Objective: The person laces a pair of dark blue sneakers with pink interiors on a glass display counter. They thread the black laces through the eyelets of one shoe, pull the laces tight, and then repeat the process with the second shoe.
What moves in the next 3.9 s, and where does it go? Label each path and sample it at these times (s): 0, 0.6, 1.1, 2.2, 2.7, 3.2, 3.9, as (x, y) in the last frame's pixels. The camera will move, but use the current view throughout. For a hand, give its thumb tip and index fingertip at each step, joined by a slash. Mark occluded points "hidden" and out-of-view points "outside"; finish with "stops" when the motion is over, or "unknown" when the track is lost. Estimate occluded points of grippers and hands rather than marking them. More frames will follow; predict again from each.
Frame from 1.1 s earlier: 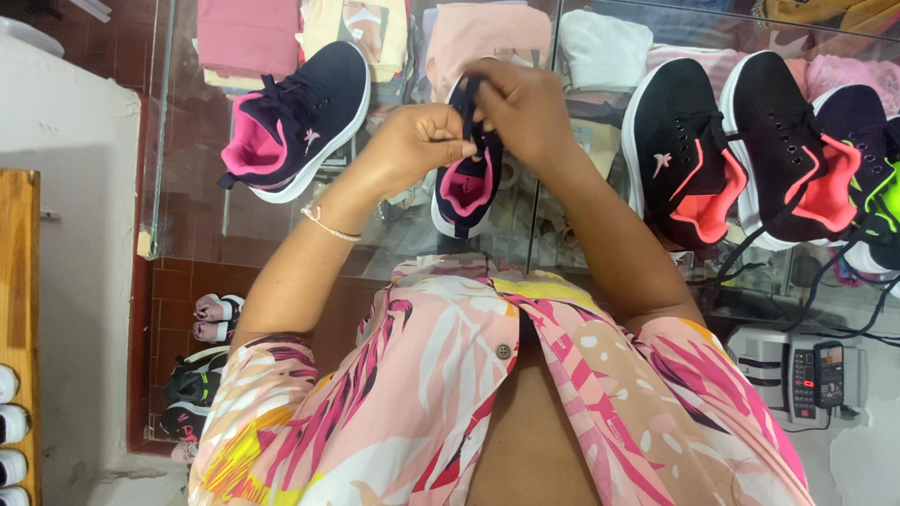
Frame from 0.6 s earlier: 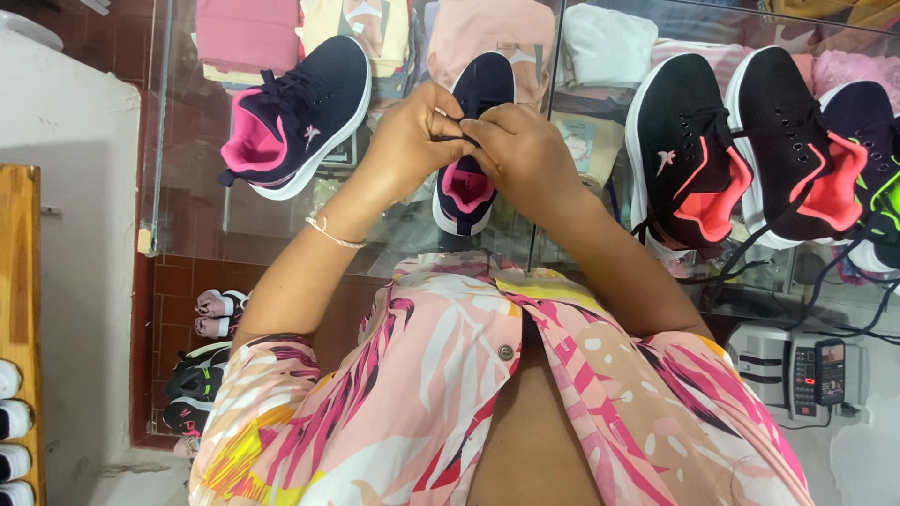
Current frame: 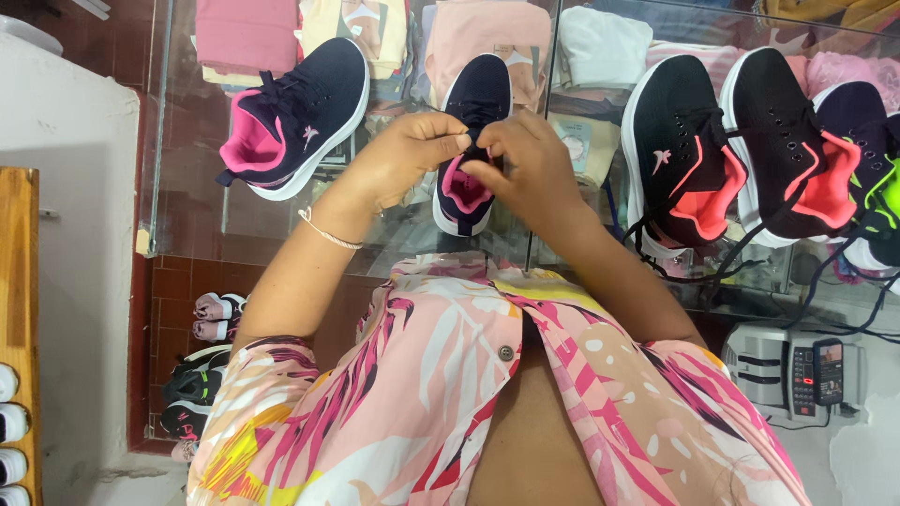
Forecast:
navy sneaker with pink lining: (471, 143) (473, 142) (472, 127) (469, 195) (468, 193) (491, 164) (469, 136)
navy sneaker with pink lining: (297, 119) (297, 119) (297, 119) (297, 119) (297, 119) (297, 119) (436, 213)
left hand: (466, 146)/(474, 143) (466, 170)/(443, 96) (417, 176)/(410, 83) (431, 208)/(406, 181) (442, 245)/(450, 236) (294, 115)/(234, 88) (390, 211)/(405, 153)
right hand: (472, 152)/(484, 139) (483, 175)/(506, 115) (527, 170)/(567, 91) (521, 245)/(518, 171) (522, 211)/(496, 151) (557, 166)/(519, 162) (514, 183)/(516, 115)

